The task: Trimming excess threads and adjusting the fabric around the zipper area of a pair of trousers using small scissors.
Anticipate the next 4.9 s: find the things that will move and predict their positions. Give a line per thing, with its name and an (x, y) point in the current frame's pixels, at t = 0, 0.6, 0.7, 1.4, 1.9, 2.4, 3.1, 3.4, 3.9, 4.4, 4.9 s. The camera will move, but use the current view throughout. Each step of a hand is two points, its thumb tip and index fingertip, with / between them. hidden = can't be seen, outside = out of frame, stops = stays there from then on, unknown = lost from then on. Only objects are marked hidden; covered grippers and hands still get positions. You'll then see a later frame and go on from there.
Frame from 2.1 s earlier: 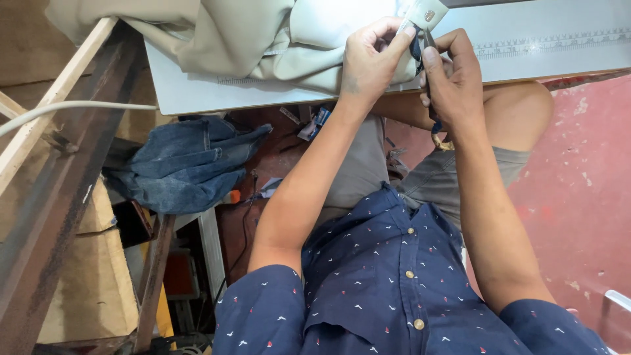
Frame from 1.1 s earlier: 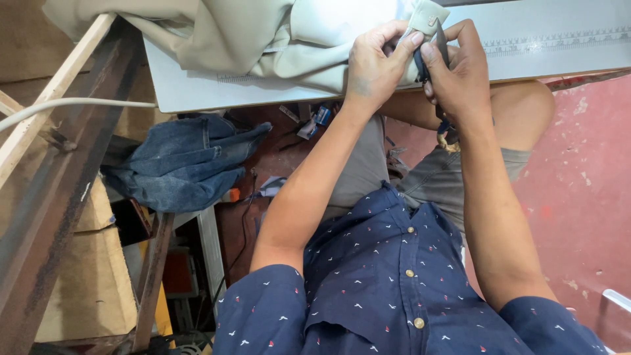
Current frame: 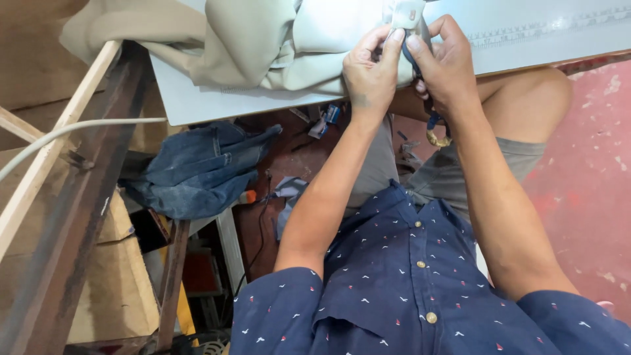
black scissors with wrapped handles: (429, 84) (428, 80) (429, 79) (430, 78) (432, 76) (458, 69) (456, 50) (461, 48) (462, 43) (456, 45) (452, 47)
beige trousers: (271, 43) (268, 42) (270, 42) (269, 40) (272, 39) (264, 44) (262, 51) stops
left hand: (396, 33)/(400, 29) (399, 33)/(402, 27) (397, 33)/(399, 26) (406, 34)/(407, 24) (400, 36)/(401, 23) (400, 34)/(404, 36) (396, 35)/(397, 37) (397, 34)/(390, 40) (408, 38)/(397, 20) (393, 27)/(391, 33) (390, 35)/(387, 31)
right hand: (407, 37)/(426, 44) (410, 32)/(427, 40) (412, 32)/(429, 39) (415, 31)/(429, 41) (415, 32)/(430, 41) (415, 48)/(426, 37) (421, 25)/(433, 34) (424, 20)/(436, 32) (422, 17)/(441, 29) (417, 18)/(441, 29) (417, 19)/(427, 31)

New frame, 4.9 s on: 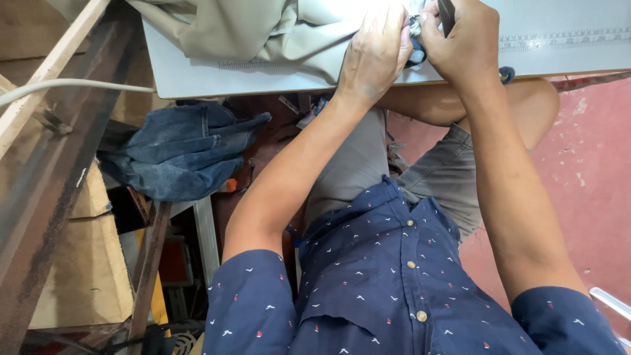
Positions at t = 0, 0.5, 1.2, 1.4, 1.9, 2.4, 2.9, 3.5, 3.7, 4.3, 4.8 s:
left hand: (406, 26)/(404, 23) (410, 22)/(407, 20) (406, 29)/(407, 20) (405, 29)/(403, 27) (410, 19)/(405, 17) (406, 18)/(401, 28) (410, 28)/(408, 25) (420, 9)/(406, 9) (420, 12)/(405, 26) (413, 6)/(404, 12) (416, 10)/(402, 18)
right hand: (432, 15)/(441, 29) (437, 11)/(454, 27) (434, 13)/(448, 26) (431, 21)/(432, 27) (435, 15)/(440, 28) (433, 17)/(435, 30) (426, 20)/(436, 23) (438, 6)/(450, 19) (441, 9)/(441, 19) (441, 6)/(450, 18) (444, 3)/(449, 7)

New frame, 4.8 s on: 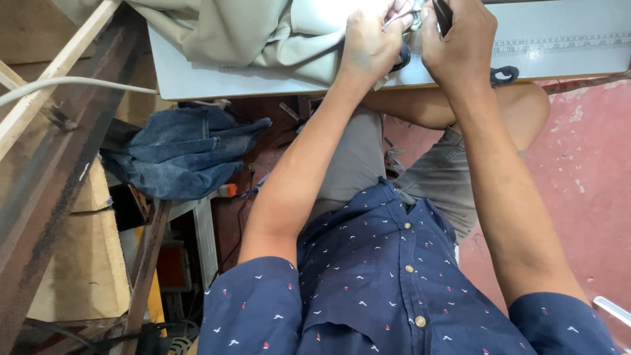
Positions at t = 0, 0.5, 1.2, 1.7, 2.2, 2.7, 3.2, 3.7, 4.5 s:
black scissors with wrapped handles: (460, 47) (457, 52) (464, 53) (465, 47) (463, 53) (454, 56) (450, 56) (448, 58) (497, 64)
left hand: (407, 16)/(393, 23) (408, 27)/(392, 34) (405, 26)/(390, 34) (406, 25)/(398, 40) (411, 35)/(406, 28) (400, 21)/(403, 37) (394, 32)/(401, 26) (386, 40)/(398, 25) (385, 43)/(393, 33)
right hand: (432, 8)/(437, 13) (424, 18)/(425, 24) (428, 31)/(422, 26) (429, 26)/(428, 26) (431, 29)/(440, 37) (426, 27)/(443, 37) (425, 24)/(435, 32) (418, 29)/(426, 35) (421, 36)/(439, 44)

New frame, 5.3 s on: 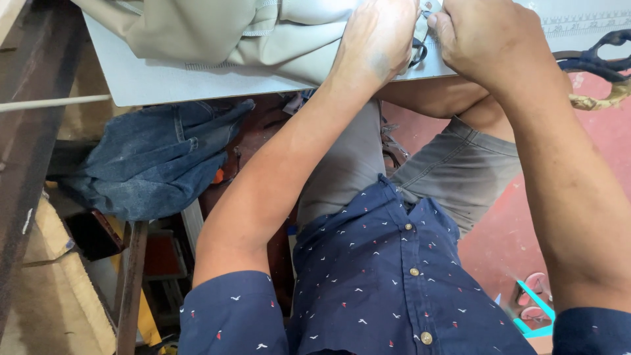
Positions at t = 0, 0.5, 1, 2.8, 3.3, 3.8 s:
black scissors with wrapped handles: (537, 57) (539, 55) hidden hidden hidden (527, 36)
left hand: (392, 27)/(400, 25) (388, 31)/(398, 26) (388, 30)/(398, 25) (395, 22)/(400, 26) (412, 7)/(402, 18) (416, 12)/(408, 13)
right hand: (440, 21)/(448, 17) (441, 16)/(461, 29) unknown

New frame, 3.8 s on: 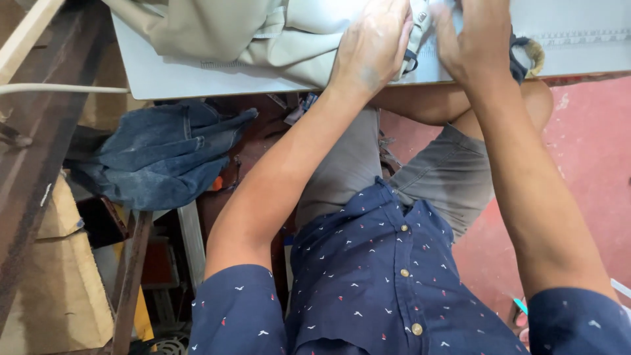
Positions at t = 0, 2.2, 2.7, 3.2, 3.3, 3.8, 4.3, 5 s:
black scissors with wrapped handles: (511, 47) (498, 26) stops
beige trousers: (264, 34) (257, 14) (274, 15) (271, 25) (265, 20) (267, 36) stops
left hand: (412, 24)/(405, 24) outside outside/(378, 13) outside/(367, 10) outside/(372, 19) (395, 0)/(363, 18) (378, 19)/(344, 27) (384, 38)/(361, 53)
right hand: (428, 20)/(443, 11) (422, 40)/(416, 33) (407, 22)/(424, 42) (390, 12)/(412, 34) (393, 7)/(415, 26) (388, 43)/(404, 61) (392, 49)/(400, 59) (385, 70)/(379, 51)

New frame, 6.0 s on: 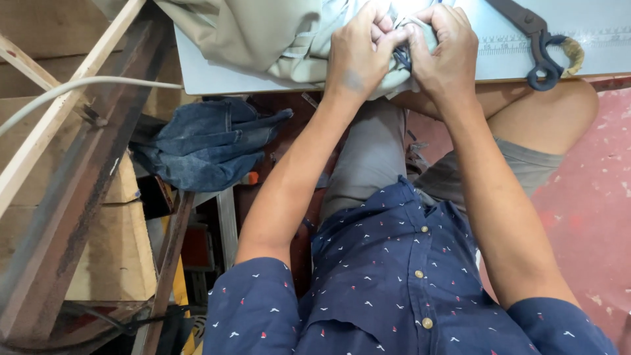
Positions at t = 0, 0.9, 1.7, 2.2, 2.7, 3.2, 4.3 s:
black scissors with wrapped handles: (529, 21) (529, 21) (529, 21) (442, 79) (424, 91) (416, 101) (419, 102)
left hand: (402, 33)/(384, 35) (380, 27)/(373, 42) (381, 25)/(373, 37) (387, 25)/(375, 40) (388, 25)/(382, 41) (390, 27)/(389, 38) (387, 25)/(384, 41)
right hand: (415, 30)/(425, 40) (417, 15)/(426, 27) (480, 21)/outside (430, 58)/(439, 54) (415, 62)/(424, 70) (407, 68)/(413, 80) (412, 69)/(419, 87)

